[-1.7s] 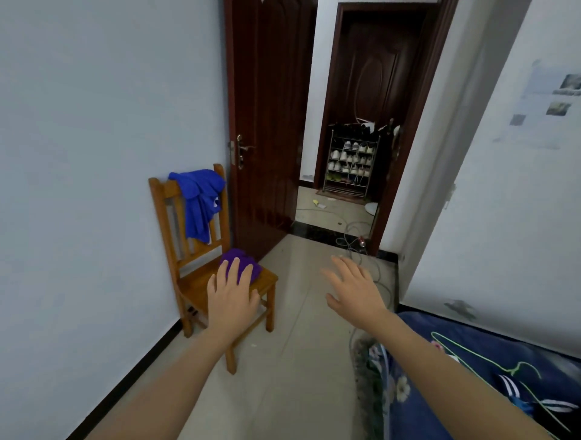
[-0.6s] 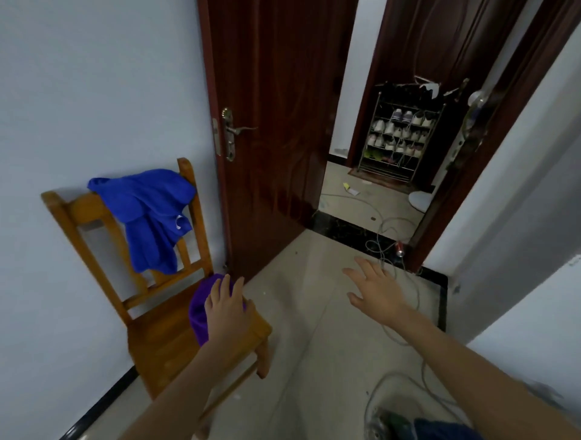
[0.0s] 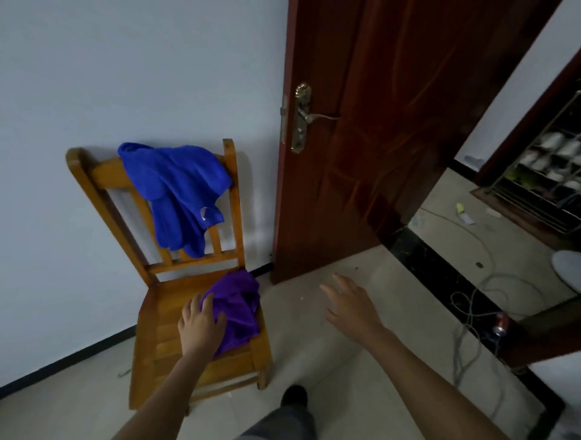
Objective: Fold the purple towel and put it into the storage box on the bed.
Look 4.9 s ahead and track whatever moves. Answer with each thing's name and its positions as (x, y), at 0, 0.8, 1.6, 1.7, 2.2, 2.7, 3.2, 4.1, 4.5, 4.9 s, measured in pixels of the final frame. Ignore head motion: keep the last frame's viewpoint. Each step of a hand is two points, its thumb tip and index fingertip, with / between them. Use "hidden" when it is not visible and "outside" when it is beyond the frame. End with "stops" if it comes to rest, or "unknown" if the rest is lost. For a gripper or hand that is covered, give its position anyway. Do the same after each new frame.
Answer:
purple towel: (232, 308) (232, 308) (232, 308) (232, 308) (228, 307) (212, 299) (190, 285) (166, 247) (175, 247) (200, 282)
left hand: (224, 310)/(212, 291) (268, 297)/(259, 300) (251, 340)/(248, 344) (252, 341)/(250, 345) (237, 330)/(239, 330) (206, 296)/(208, 291) (153, 323)/(142, 325) (131, 275)/(130, 274) (98, 283)/(109, 271) (117, 228)/(117, 228)
right hand: (324, 302)/(320, 277) (316, 246)/(302, 239) (273, 302)/(262, 304) (266, 304)/(255, 306) (257, 300)/(249, 301) (217, 293)/(214, 292) (140, 234)/(146, 232) (70, 108)/(67, 117) (107, 156)/(104, 162) (141, 232)/(116, 238)

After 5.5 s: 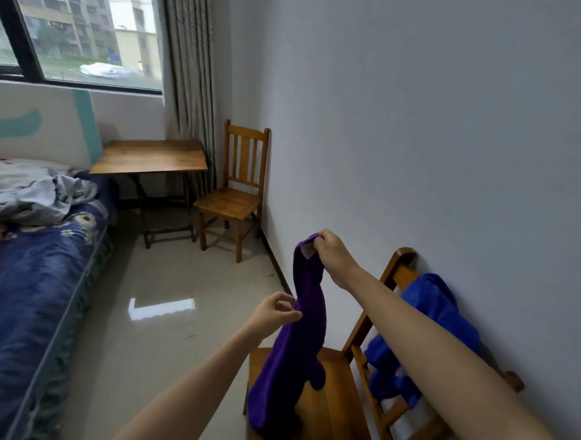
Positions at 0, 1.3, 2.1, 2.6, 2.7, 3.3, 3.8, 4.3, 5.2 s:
purple towel: (292, 349) (311, 310) (307, 265) (307, 257) (309, 268) (309, 387) (312, 422) (305, 398) (298, 410)
left hand: (302, 313)/(299, 301) (258, 323)/(262, 323) (239, 179)/(241, 176) (242, 188)/(245, 183) (242, 200)/(246, 196) (245, 336)/(247, 336) (242, 413)/(249, 411) (258, 371)/(263, 366) (256, 364)/(258, 361)
right hand: (314, 242)/(305, 244) (349, 208)/(355, 206) (404, 197)/(402, 195) (414, 209)/(410, 209) (412, 219)/(410, 220) (388, 338)/(388, 337) (374, 409)/(374, 412) (356, 386)/(359, 388) (342, 380)/(343, 384)

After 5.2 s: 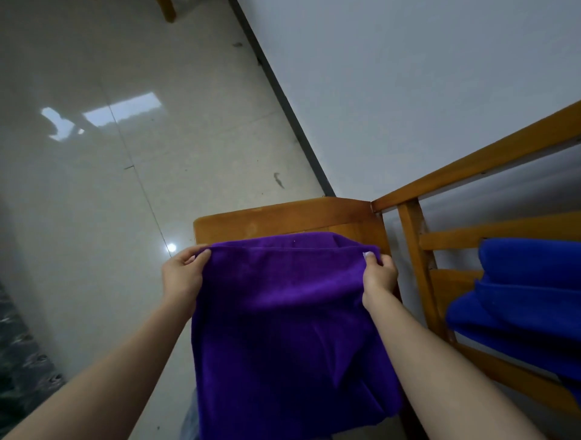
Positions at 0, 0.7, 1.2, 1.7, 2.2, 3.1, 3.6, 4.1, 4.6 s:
purple towel: (290, 331) (290, 331) (284, 330) (194, 218) (190, 194) (280, 271) (277, 272) (277, 287) (290, 324)
left hand: (207, 251)/(211, 245) (218, 252)/(220, 249) (184, 258)/(189, 250) outside outside (222, 316)/(202, 301) (204, 348)/(200, 339) (194, 373)/(187, 355) (203, 439)/(194, 438)
right hand: (369, 252)/(368, 254) (359, 251)/(364, 249) (380, 227)/(384, 228) (436, 119)/(447, 113) (518, 61)/(537, 53) (353, 275)/(375, 266) (334, 317)/(338, 309) (353, 340)/(353, 331) (386, 401)/(394, 389)

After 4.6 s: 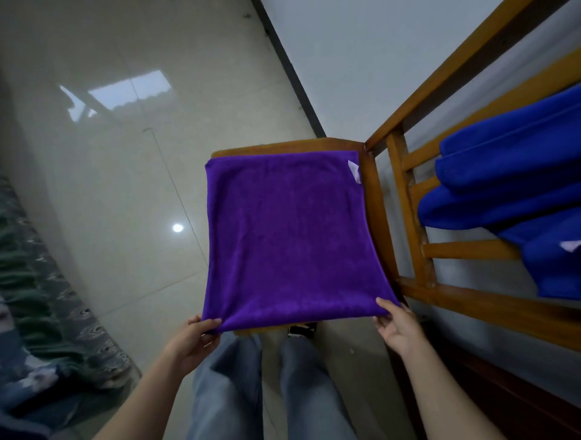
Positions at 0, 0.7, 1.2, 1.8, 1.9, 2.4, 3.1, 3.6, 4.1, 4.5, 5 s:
purple towel: (292, 241) (296, 235) (290, 217) (292, 218) (293, 217) (283, 227) (252, 235) (269, 253) (282, 292) (299, 291) outside
left hand: (221, 325)/(214, 320) (194, 268)/(204, 263) (214, 198)/(199, 182) (244, 252)/(228, 221) (237, 248)/(214, 225) (238, 273)/(234, 253) (207, 258)/(197, 248) (232, 317)/(245, 277) (241, 350)/(256, 320) (251, 316)/(265, 280) unknown
right hand: (372, 302)/(379, 294) (387, 237)/(385, 237) (371, 191)/(387, 177) (349, 229)/(362, 213) (355, 234)/(379, 226) (321, 222)/(329, 219) (255, 243)/(259, 237) (270, 302)/(277, 263) (311, 345)/(299, 323) (328, 314)/(320, 299) (172, 106)/(58, 23)

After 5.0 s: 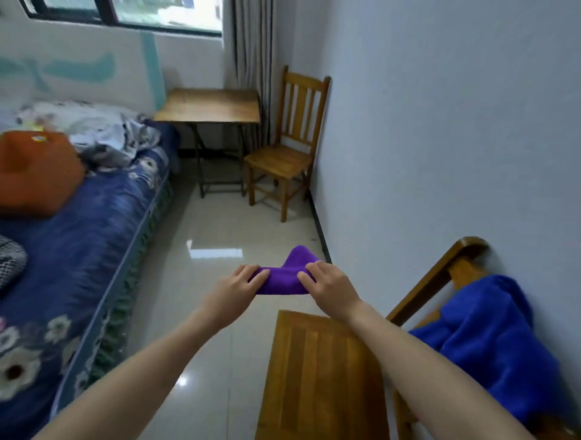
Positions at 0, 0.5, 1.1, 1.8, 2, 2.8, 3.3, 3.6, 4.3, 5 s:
purple towel: (287, 275) (91, 201) (21, 172) (58, 138) (49, 130) (50, 100) (21, 111) (5, 116) (42, 167) (41, 143)
left hand: (246, 303)/(259, 278) (50, 220)/(53, 189) outside (29, 131)/(37, 122) (24, 128)/(31, 120) (32, 102)/(36, 97) (5, 116)/(9, 111) outside (58, 170)/(50, 171) outside
right hand: (311, 290)/(305, 278) (128, 193)/(114, 179) (67, 160)/(51, 152) (91, 133)/(78, 125) (80, 130)/(67, 123) (79, 107)/(66, 99) (37, 108)/(27, 108) (33, 118)/(21, 115) (63, 160)/(62, 165) (3, 95)/outside

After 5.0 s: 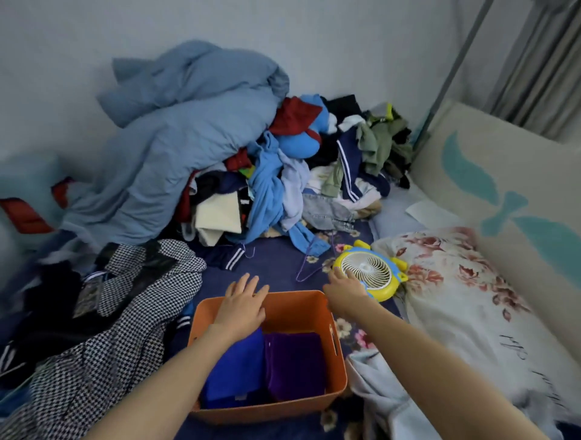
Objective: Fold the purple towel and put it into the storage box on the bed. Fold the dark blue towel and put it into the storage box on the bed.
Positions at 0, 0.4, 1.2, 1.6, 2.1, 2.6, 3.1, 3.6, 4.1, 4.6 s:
left hand: (263, 304)/(266, 279) (164, 359)/(156, 324) unknown
right hand: (328, 293)/(324, 281) (239, 332)/(225, 302) unknown

